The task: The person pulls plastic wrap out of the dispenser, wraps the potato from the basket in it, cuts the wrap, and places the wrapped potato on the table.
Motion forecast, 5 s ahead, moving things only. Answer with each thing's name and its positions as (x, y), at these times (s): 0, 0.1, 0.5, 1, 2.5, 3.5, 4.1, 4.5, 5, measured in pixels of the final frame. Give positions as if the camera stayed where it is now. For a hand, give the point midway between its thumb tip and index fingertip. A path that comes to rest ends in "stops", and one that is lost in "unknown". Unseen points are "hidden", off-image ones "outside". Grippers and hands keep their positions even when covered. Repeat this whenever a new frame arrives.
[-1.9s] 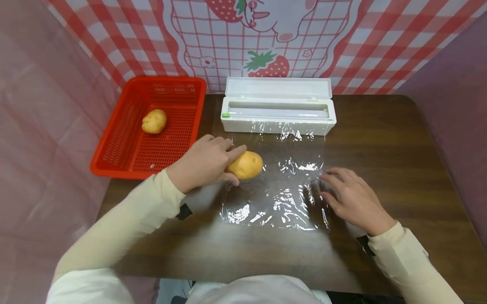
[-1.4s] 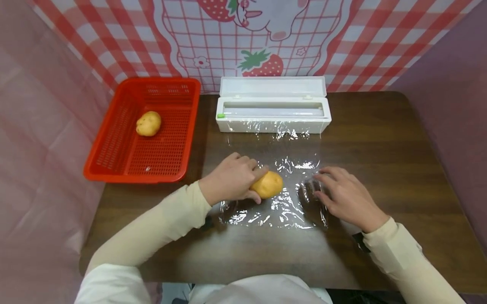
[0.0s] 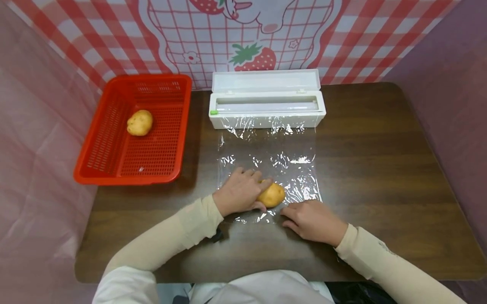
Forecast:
yellow potato: (270, 195) (270, 194) (270, 194) (271, 194) (273, 192) (273, 190) (270, 185) (268, 183) (267, 179)
clear plastic wrap sheet: (269, 175) (269, 175) (269, 175) (267, 173) (267, 165) (269, 164) (267, 160) stops
left hand: (274, 194) (273, 194) (274, 194) (274, 193) (278, 194) (279, 192) (276, 188) (277, 182) (275, 176)
right hand: (287, 219) (286, 221) (286, 219) (285, 214) (287, 204) (281, 194) (278, 185) (277, 181) (279, 168)

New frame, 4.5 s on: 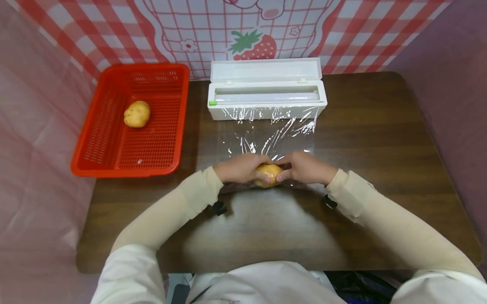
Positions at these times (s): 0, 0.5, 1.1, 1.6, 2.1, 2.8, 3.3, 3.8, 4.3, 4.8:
yellow potato: (268, 176) (267, 172) (266, 170) (266, 170) (268, 166) (271, 161) (269, 158) (266, 158) (263, 155) (264, 151)
clear plastic wrap sheet: (266, 152) (266, 151) (266, 151) (266, 150) (267, 147) (268, 146) (267, 145) stops
left hand: (277, 175) (275, 169) (275, 166) (276, 165) (270, 153) (272, 163) (271, 158) (269, 155) (267, 151) (256, 145)
right hand: (277, 174) (279, 161) (270, 174) (272, 170) (275, 165) (275, 158) (274, 150) (269, 156) (267, 151) (268, 150)

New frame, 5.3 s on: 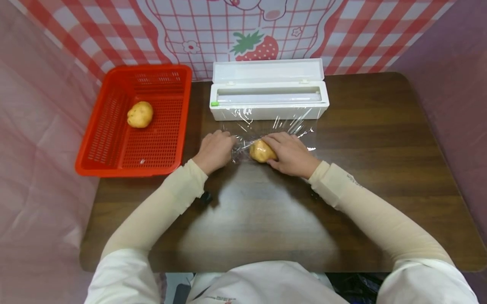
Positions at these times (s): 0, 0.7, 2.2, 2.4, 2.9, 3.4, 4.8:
green slide cutter: (215, 104) (215, 104) (215, 104) (215, 104) (219, 104) (217, 106) (230, 108)
left hand: (234, 147) (259, 141) (232, 115) (223, 105) (228, 110) (227, 114) (222, 116)
right hand: (269, 151) (269, 148) (261, 113) (246, 112) (234, 113) (230, 115) (246, 115)

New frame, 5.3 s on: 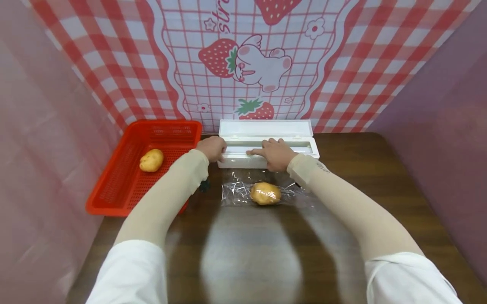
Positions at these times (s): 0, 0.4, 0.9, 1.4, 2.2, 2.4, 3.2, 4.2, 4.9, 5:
green slide cutter: (249, 153) (258, 153) (276, 152) (286, 153) (302, 152) (306, 152) (314, 152) hidden (314, 151) (314, 151)
right hand: (261, 159) (271, 158) (289, 156) (298, 158) (312, 156) (317, 157) (321, 156) (303, 157) (267, 192) (267, 193)

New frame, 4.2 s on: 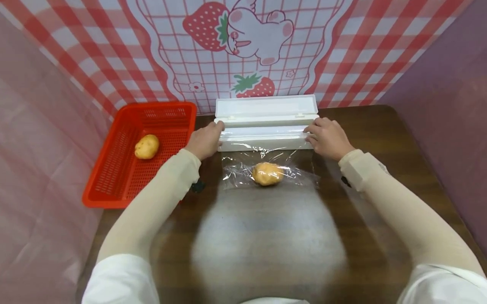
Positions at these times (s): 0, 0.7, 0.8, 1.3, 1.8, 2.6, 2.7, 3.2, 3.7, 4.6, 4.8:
yellow potato: (267, 174) (264, 177) (265, 178) (268, 180) (271, 184) (270, 181) (269, 181) (267, 177) stops
left hand: (228, 137) (223, 145) (226, 146) (267, 179) (274, 185) (273, 182) (273, 181) (271, 174) (269, 167) (275, 173) (273, 174)
right hand: (307, 139) (268, 178) (268, 179) (271, 181) (273, 185) (274, 180) (275, 177) (276, 181) (274, 174) stops

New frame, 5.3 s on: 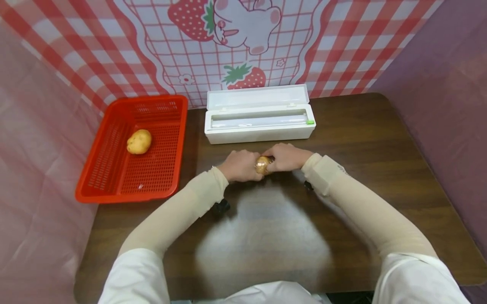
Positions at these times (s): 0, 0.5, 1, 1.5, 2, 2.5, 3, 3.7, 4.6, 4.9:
yellow potato: (263, 165) (261, 163) (266, 168) (272, 174) (268, 180) (266, 184) (267, 187) (260, 183) (252, 186) (251, 185)
clear plastic wrap sheet: (263, 165) (256, 168) (263, 173) (271, 179) (268, 186) (265, 189) (265, 193) (258, 195) (250, 204) (250, 204)
left hand: (265, 170) (264, 166) (267, 170) (274, 174) (271, 179) (268, 184) (268, 189) (265, 178) (254, 176) (252, 175)
right hand: (267, 165) (278, 143) (297, 133) (277, 157) (262, 165) (258, 161) (263, 158) (254, 166) (248, 181) (247, 179)

